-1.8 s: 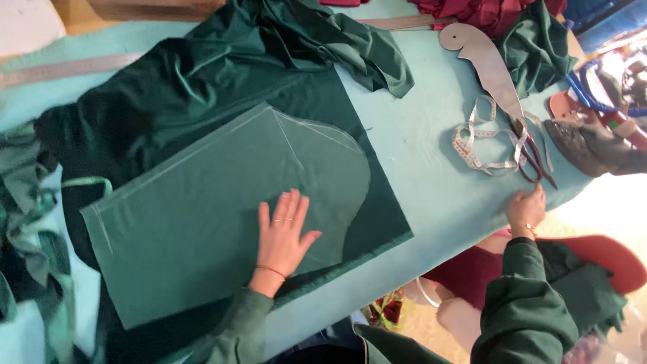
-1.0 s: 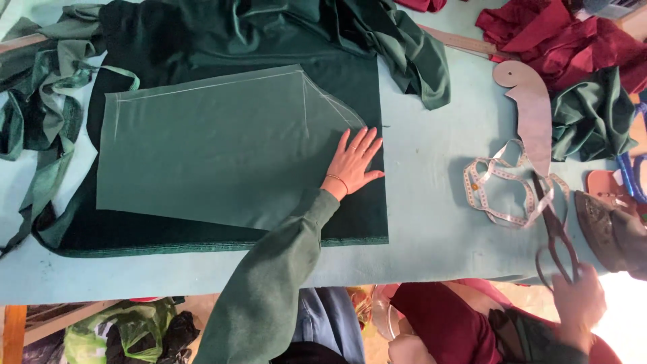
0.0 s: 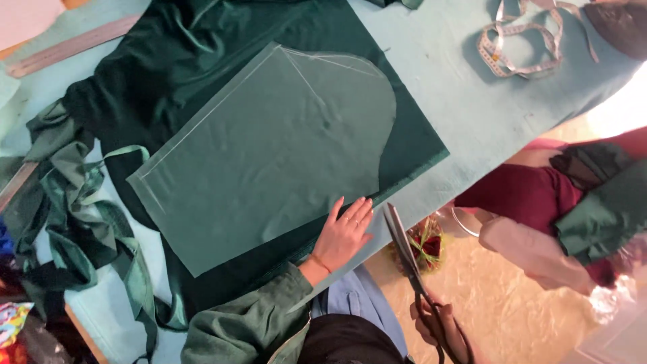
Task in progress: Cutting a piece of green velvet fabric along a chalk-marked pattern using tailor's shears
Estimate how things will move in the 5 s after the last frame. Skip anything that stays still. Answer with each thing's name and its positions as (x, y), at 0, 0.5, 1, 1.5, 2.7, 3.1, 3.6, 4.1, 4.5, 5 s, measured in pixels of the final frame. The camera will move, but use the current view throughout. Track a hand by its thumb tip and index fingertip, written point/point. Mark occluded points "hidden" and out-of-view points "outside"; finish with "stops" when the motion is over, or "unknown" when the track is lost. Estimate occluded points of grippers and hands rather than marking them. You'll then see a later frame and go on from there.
large tailor's shears: (418, 285) (387, 262) (384, 257) (383, 259) (371, 232) (367, 223) (361, 212) (357, 205) (364, 191) (364, 189)
left hand: (373, 232)/(371, 211) (361, 203)/(367, 200) (365, 203)/(372, 200) (365, 201)/(372, 202) (361, 199)/(366, 197) (360, 198)/(365, 196) (357, 197)/(362, 194) (354, 192)/(361, 190) (353, 189)/(360, 186) (352, 188)/(359, 185)
right hand: (446, 303)/(409, 301) (393, 274)/(377, 259) (386, 278)/(385, 255) (381, 273)/(379, 252) (377, 240)/(354, 245) (370, 230)/(350, 237) (361, 215)/(345, 235) (359, 206)/(337, 212) (363, 193)/(344, 200) (361, 190)/(345, 204)

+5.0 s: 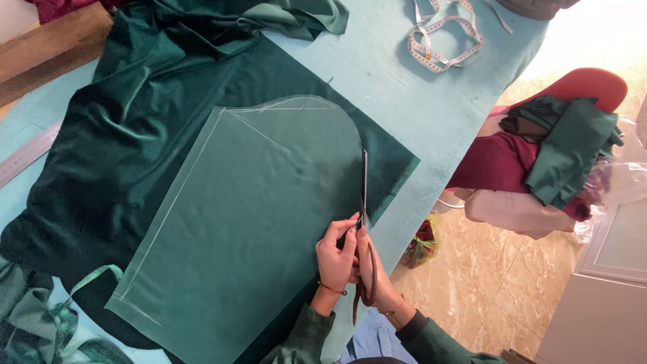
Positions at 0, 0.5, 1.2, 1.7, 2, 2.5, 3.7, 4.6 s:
large tailor's shears: (364, 229) (366, 217) (378, 203) (392, 192) (395, 187) (402, 168) (400, 147) (402, 136)
left hand: (351, 229)/(355, 223) (351, 230)/(357, 225) (356, 230)/(361, 226) (361, 232)/(366, 228) (360, 232)/(365, 228) (365, 231)/(369, 229) (374, 232)/(374, 228) (384, 230)/(386, 227)
right hand: (360, 229)/(350, 247) (366, 207)/(359, 243) (379, 198)/(366, 221) (393, 186)/(382, 210) (397, 183)/(390, 206) (406, 168)/(398, 188) (405, 149)/(400, 169) (405, 136)/(409, 155)

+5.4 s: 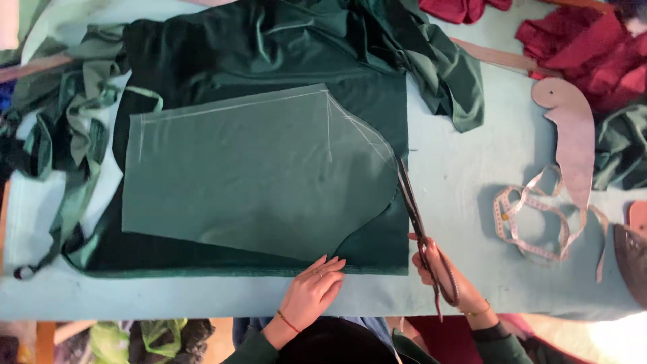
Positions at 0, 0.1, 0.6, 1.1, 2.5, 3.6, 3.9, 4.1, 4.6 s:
large tailor's shears: (422, 237) (423, 234) (448, 250) (417, 310) (375, 279) (330, 268) (316, 266) (307, 265) (283, 265)
left hand: (338, 280)/(339, 281) (346, 278)/(347, 279) (321, 281)/(313, 269) (316, 275)/(316, 275) (320, 274)/(312, 290) (282, 284)/(271, 276) (281, 284)/(268, 273) (281, 284)/(268, 273) (288, 286)/(270, 274)
right hand: (429, 243)/(407, 236) (432, 241)/(408, 236) (469, 260)/(442, 252) (437, 317)/(407, 309) (381, 286)/(368, 284) (331, 272)/(332, 283) (317, 270)/(316, 279) (307, 267)/(311, 280) (285, 267)/(302, 275)

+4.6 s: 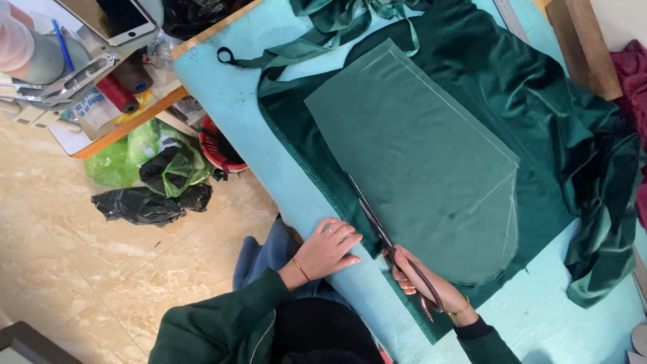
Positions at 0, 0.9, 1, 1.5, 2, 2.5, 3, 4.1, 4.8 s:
large tailor's shears: (390, 247) (374, 215) (369, 211) (356, 190) (347, 168) (345, 156) (345, 162) (333, 270) (272, 225)
green velvet offcut strip: hidden hidden hidden hidden hidden hidden hidden (253, 75) (322, 23)
left hand: (361, 259)/(358, 238) (310, 171)/(299, 148) (309, 170)/(299, 147) (304, 167)/(296, 143) (301, 164)/(296, 141) (301, 164)/(296, 139) (309, 169)/(305, 148) (344, 59)/(353, 56) (398, 2)/(394, 9)
right hand: (393, 251)/(394, 267) (376, 216)/(361, 230) (373, 210)/(356, 223) (356, 190)/(350, 206) (345, 167)/(343, 184) (343, 154)/(347, 172) (341, 162)/(347, 183) (343, 291)/(324, 268) (276, 252)/(266, 230)

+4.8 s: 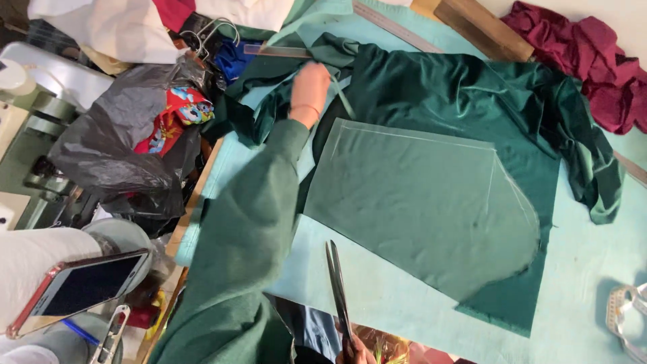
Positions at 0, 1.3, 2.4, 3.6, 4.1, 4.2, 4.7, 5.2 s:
large tailor's shears: (344, 322) (319, 287) (295, 258) (310, 203) (313, 193) (315, 189) (318, 177) (321, 173)
green velvet offcut strip: (271, 126) (230, 212) stops
left hand: (322, 76)/(322, 82) (303, 198)/(293, 200) (285, 218)/(284, 219) (277, 214)/(274, 216) stops
right hand: (365, 346)/(341, 329) (334, 296)/(308, 287) (296, 260)/(278, 266) (314, 200)/(292, 208) (316, 187)/(296, 199) (318, 184)/(298, 196) (322, 170)/(302, 186) (322, 167)/(307, 185)

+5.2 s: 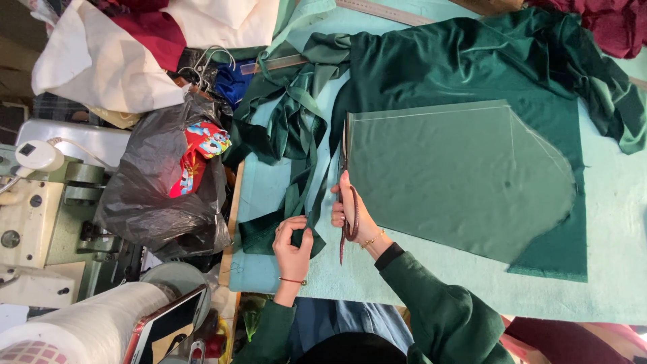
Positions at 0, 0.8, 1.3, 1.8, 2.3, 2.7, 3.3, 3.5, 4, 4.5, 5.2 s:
large tailor's shears: (345, 177) (552, 296) (630, 279) outside (635, 218) (624, 222) (638, 235) (635, 234) (630, 232) (629, 229) (644, 211)
green velvet offcut strip: (263, 234) (283, 247) stops
left hand: (308, 229)/(306, 231) (406, 224)/(405, 220) (566, 216)/(564, 208) (573, 197)/(575, 196) (580, 197)/(583, 199) (586, 196)/(588, 197) (540, 172)/(538, 166) (566, 186)/(567, 182) (578, 195)/(581, 192) stops
right hand: (345, 171)/(333, 191) (567, 301)/(526, 285) (640, 300)/(631, 289) outside/(631, 258) outside/(609, 218) (644, 227)/(599, 222) outside/(611, 234) outside/(609, 235) (645, 236)/(605, 239) (644, 232)/(606, 237) outside/(622, 221)

